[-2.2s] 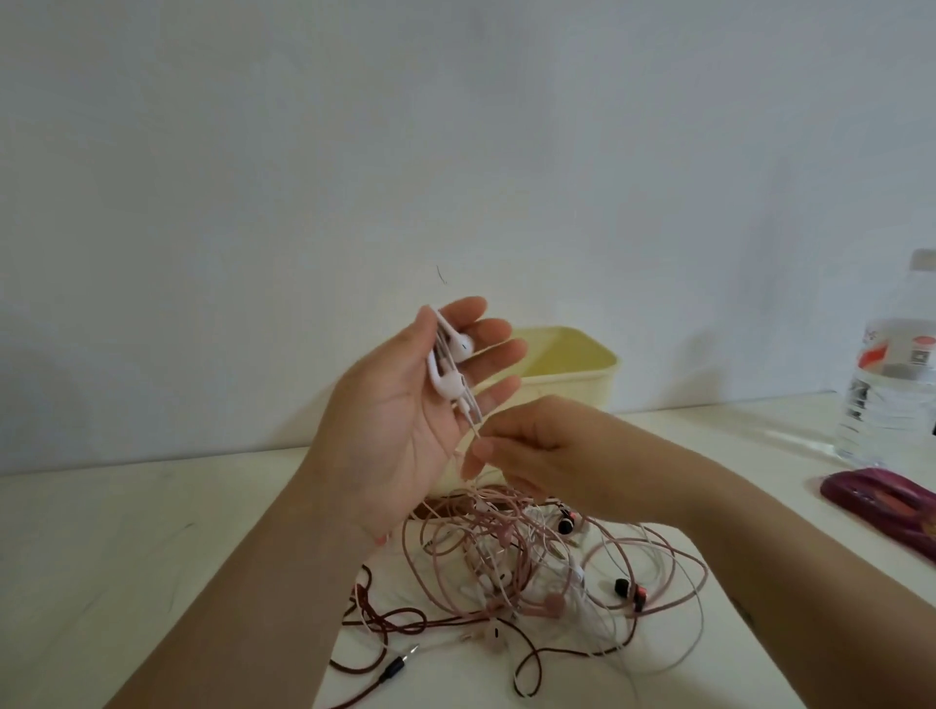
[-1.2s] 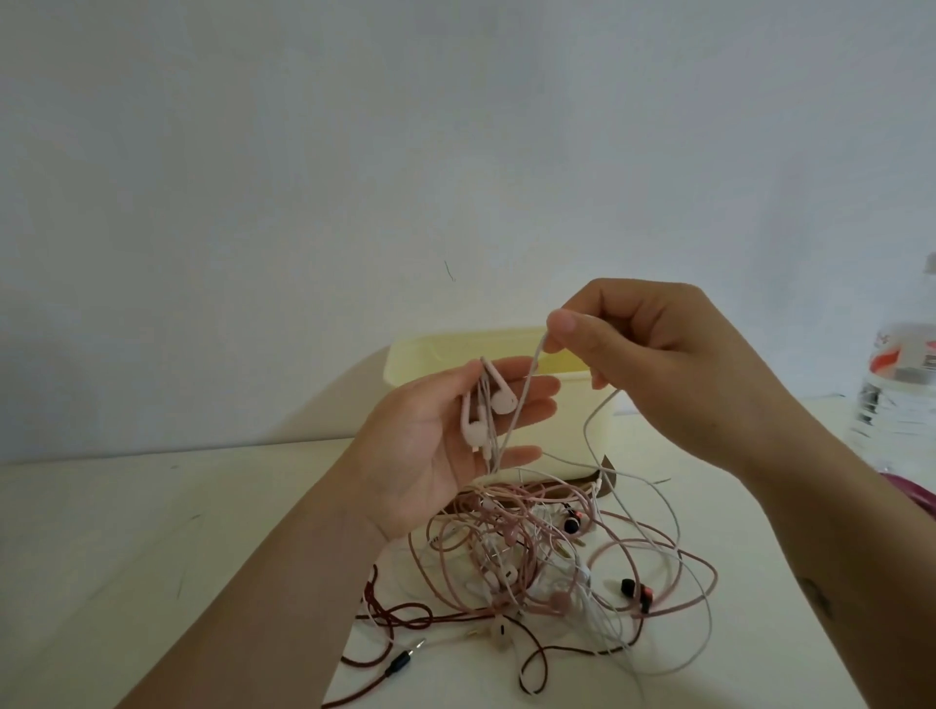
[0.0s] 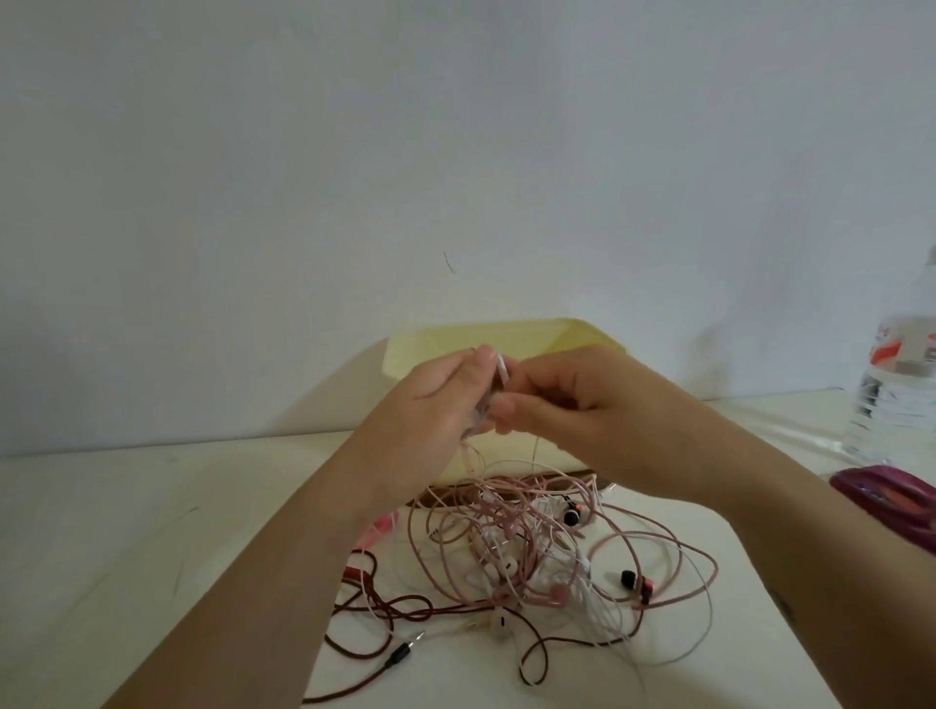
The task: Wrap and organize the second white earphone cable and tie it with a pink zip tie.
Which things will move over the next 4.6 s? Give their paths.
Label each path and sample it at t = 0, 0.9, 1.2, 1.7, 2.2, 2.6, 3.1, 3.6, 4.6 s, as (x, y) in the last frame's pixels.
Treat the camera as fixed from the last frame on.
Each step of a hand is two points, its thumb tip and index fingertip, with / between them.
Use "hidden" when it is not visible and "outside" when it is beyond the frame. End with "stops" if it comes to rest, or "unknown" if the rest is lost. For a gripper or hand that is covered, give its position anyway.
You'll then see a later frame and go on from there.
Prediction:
white earphone cable: (487, 398) (442, 360) (370, 330) (466, 421) (499, 409) (468, 392) (494, 461) (472, 420) (458, 378)
left hand: (499, 337)/(541, 405) (457, 292)/(501, 299) (336, 279)/(379, 265) (480, 365)/(520, 412) (529, 366)/(575, 383) (492, 334)/(510, 383) (539, 377)/(528, 469) (495, 356)/(479, 403) (448, 338)/(481, 311)
right hand: (485, 398)/(502, 441) (490, 373)/(486, 426) (460, 427)/(460, 476) (516, 340)/(508, 388) (493, 350)/(502, 402) (490, 419)/(486, 454) (508, 372)/(540, 414) (510, 382)/(501, 388) (484, 348)/(492, 375)

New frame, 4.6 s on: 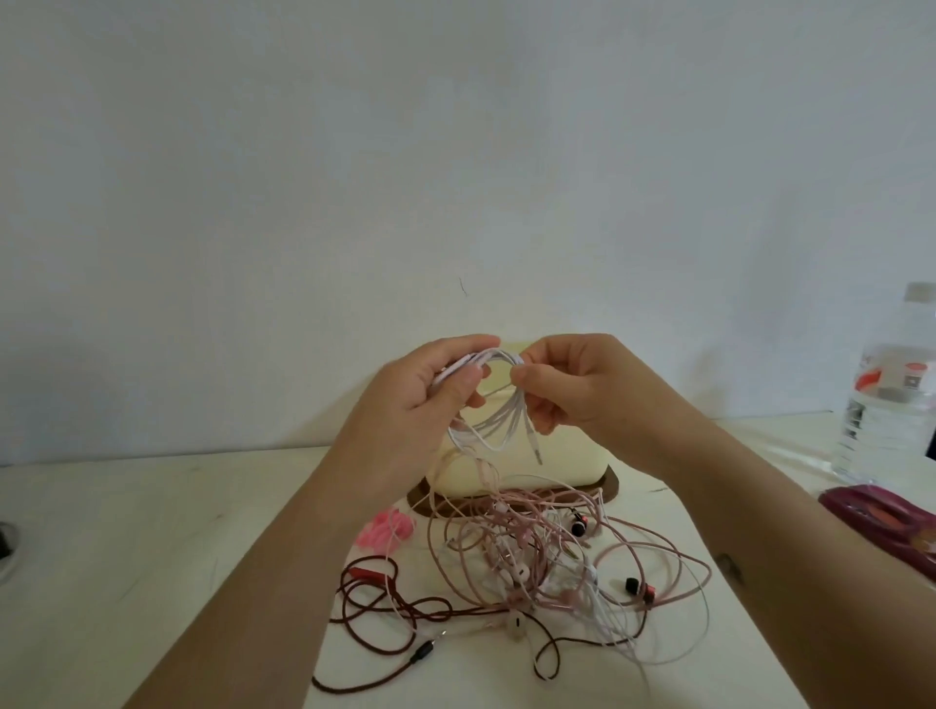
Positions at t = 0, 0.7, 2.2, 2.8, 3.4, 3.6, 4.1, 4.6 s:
white earphone cable: (484, 398) (321, 416) (350, 443) (328, 461) (370, 514) (373, 517) (382, 520) (371, 505)
left hand: (476, 362)/(507, 340) (304, 378)/(338, 345) (341, 452)/(348, 415) (323, 461)/(327, 487) (382, 510)/(372, 545) (383, 513)/(374, 546) (386, 518)/(386, 541) (376, 498)/(388, 523)
right hand: (506, 371)/(514, 395) (325, 401)/(334, 419) (345, 446)/(349, 462) (342, 441)/(336, 465) (388, 520)/(413, 527) (383, 520)/(409, 525) (399, 516)/(408, 519) (390, 500)/(398, 497)

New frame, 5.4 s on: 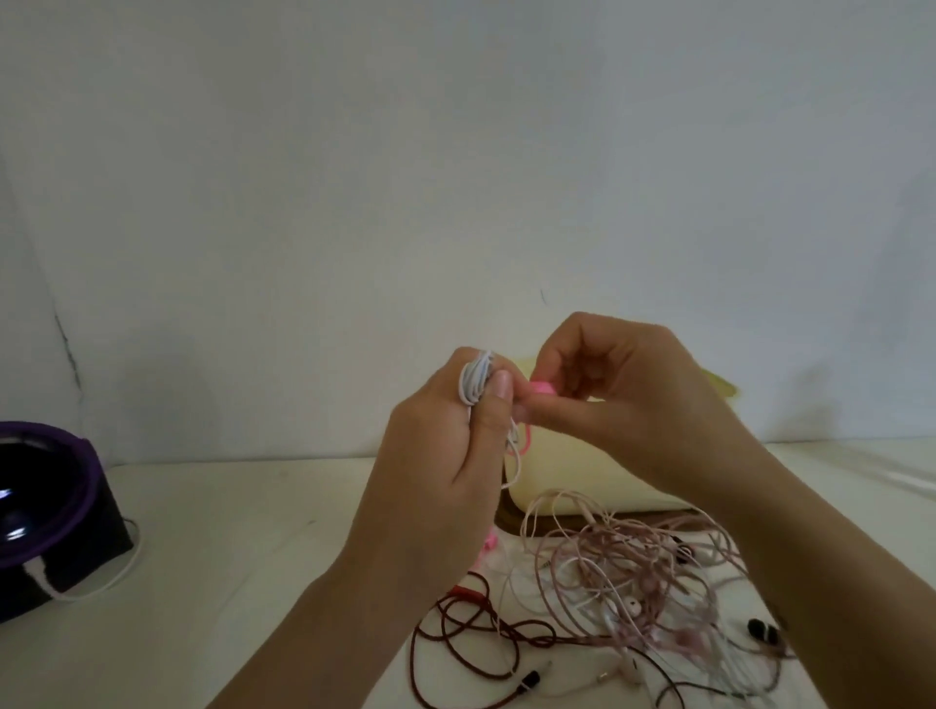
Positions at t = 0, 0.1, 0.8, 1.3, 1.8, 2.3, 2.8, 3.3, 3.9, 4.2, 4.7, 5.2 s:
white earphone cable: (480, 389) (508, 361) (572, 372) (575, 372) (581, 377) (514, 405) (562, 495) (573, 434) (585, 420) (584, 423) (613, 431) (633, 428)
pink zip tie: (534, 405) (573, 392) (616, 379) (615, 370) (622, 376) (648, 380) (600, 472) (605, 439) (612, 435) (624, 434) (617, 437) (637, 436)
left hand: (509, 365)/(544, 404) (541, 341)/(581, 382) (588, 350)/(600, 403) (600, 350)/(608, 404) (603, 348)/(611, 409) (530, 387)/(548, 424) (625, 472)/(633, 499) (601, 441)/(608, 451) (594, 361)/(597, 398) (585, 387)/(618, 406) (573, 388)/(586, 379) (594, 404)/(599, 384)
right hand: (508, 400)/(536, 394) (557, 383)/(579, 373) (593, 372)/(589, 346) (597, 375)/(588, 350) (606, 361)/(599, 345) (630, 343)/(624, 327) (567, 435)/(563, 419) (598, 404)/(590, 387) (617, 380)/(608, 362) (617, 384)/(608, 368) (625, 389)/(616, 371) (648, 378)/(624, 356)

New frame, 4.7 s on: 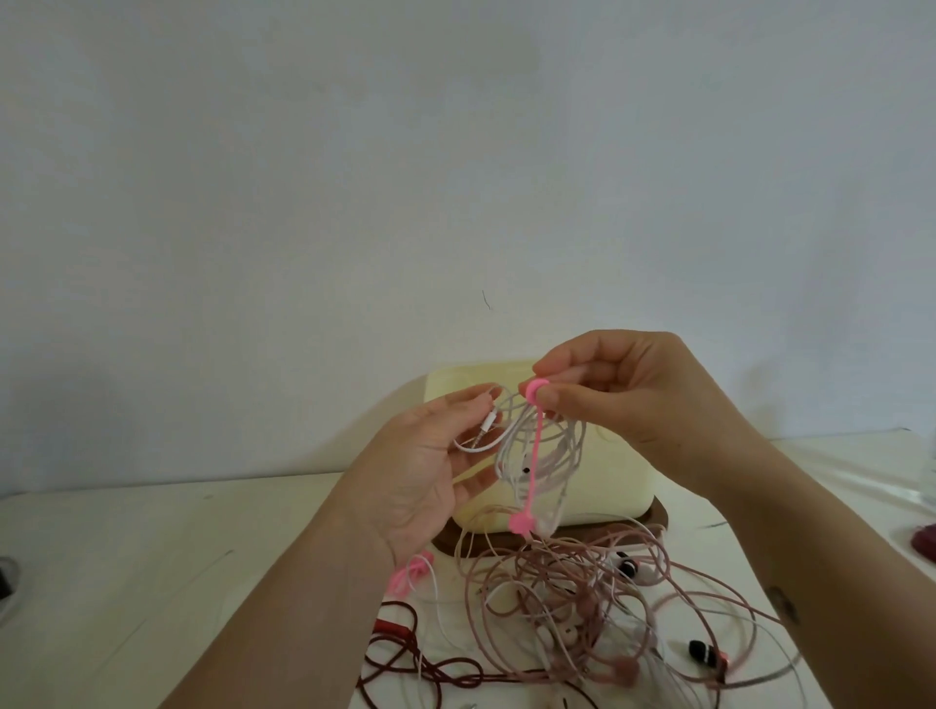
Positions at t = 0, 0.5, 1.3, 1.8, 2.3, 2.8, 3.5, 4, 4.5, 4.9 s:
white earphone cable: (535, 446) (553, 444) (547, 451) (524, 490) (513, 502) (454, 445) (494, 484) (513, 461) (523, 421) (498, 441)
pink zip tie: (534, 455) (551, 454) (546, 455) (518, 484) (507, 494) (487, 428) (599, 518) (593, 542) (580, 491) (578, 518)
left hand: (496, 399)/(512, 388) (513, 417)/(525, 393) (477, 421)/(521, 408) (550, 465)/(573, 458) (553, 480)/(553, 513) (491, 402)/(496, 447) (548, 511)/(517, 526) (549, 467)/(573, 458) (523, 444)/(499, 446) (508, 448)/(496, 484)
right hand: (540, 400)/(534, 380) (558, 388)/(541, 364) (553, 392)/(543, 371) (513, 424)/(502, 398) (511, 435)/(497, 414) (537, 384)/(526, 357) (485, 493)/(475, 478) (546, 452)/(533, 471) (539, 405)/(542, 418) (517, 425)/(512, 425)

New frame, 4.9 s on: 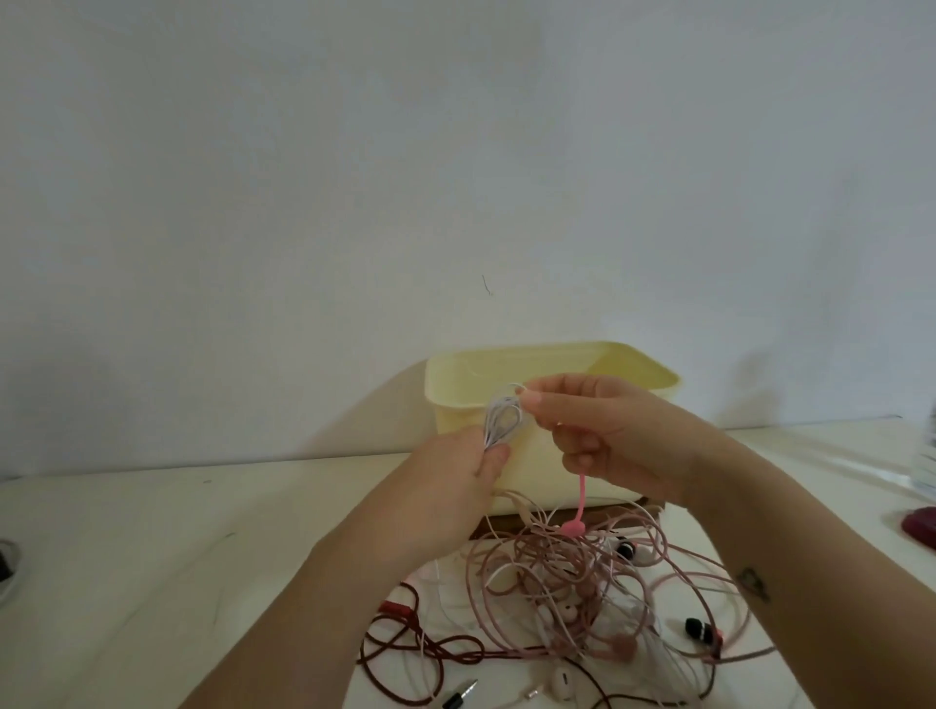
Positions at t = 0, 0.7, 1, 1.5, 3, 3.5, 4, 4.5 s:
white earphone cable: (500, 424) (507, 494) (512, 471) (513, 433) (501, 460) (465, 376) (507, 406) (527, 393)
pink zip tie: (581, 498) (541, 486) (544, 477) (547, 429) (516, 421) (486, 363) (518, 392) (534, 370)
left hand: (510, 431)/(498, 467) (550, 474)/(537, 523) (546, 470)/(525, 513) (517, 368)/(543, 446) (524, 415)/(536, 454) (452, 338)/(486, 354) (544, 378)/(554, 386) (521, 361)/(558, 372)
right hand: (521, 407)/(515, 408) (488, 452)/(487, 439) (486, 455)/(505, 453) (510, 369)/(518, 414) (491, 418)/(475, 406) (504, 378)/(507, 363) (532, 395)/(519, 395) (527, 375)/(531, 373)

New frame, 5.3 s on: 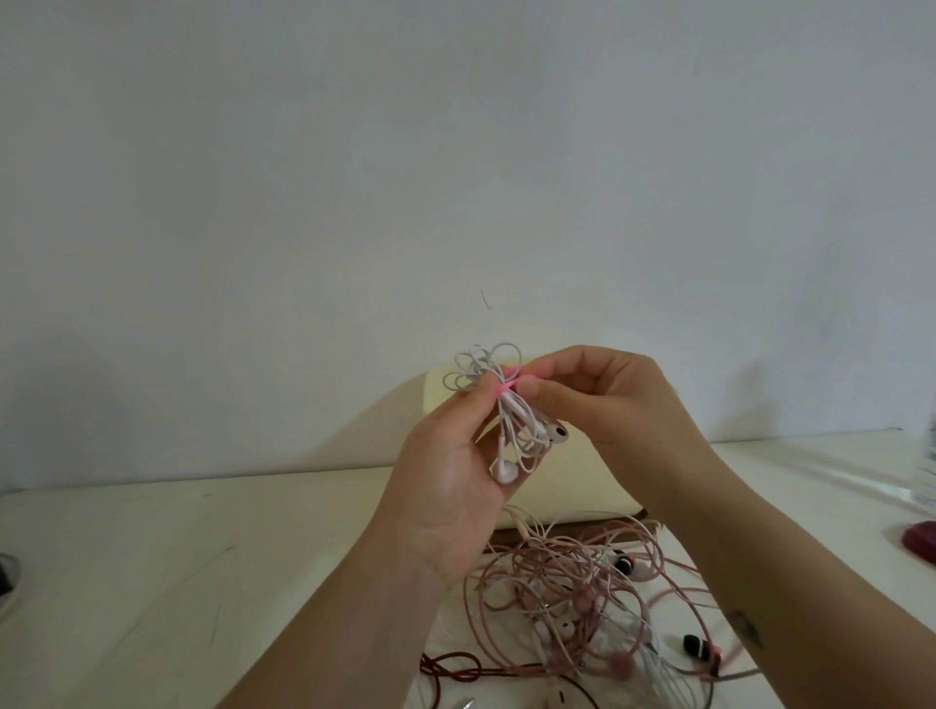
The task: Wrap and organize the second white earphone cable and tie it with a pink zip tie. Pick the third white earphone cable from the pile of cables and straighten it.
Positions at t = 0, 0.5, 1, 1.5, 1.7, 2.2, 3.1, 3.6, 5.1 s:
white earphone cable: (510, 409) (520, 429) (513, 448) (506, 460) (496, 454) (482, 451) (513, 463) (493, 447) hidden
pink zip tie: (513, 383) (529, 411) (535, 446) (525, 461) (507, 458) (488, 461) (502, 492) (503, 473) hidden
left hand: (502, 374)/(530, 371) (519, 395)/(548, 401) (531, 413)/(514, 422) (528, 437)/(528, 439) (519, 436)/(503, 435) (493, 435)/(488, 436) (512, 474)/(511, 467) (525, 444)/(507, 417) (539, 632)/(556, 549)
right hand: (512, 388)/(512, 380) (534, 421)/(517, 374) (538, 430)/(523, 426) (518, 436)/(518, 415) (518, 434)/(511, 425) (512, 430)/(510, 425) (532, 452)/(534, 456) (500, 455)/(495, 444) (654, 652)/(634, 633)

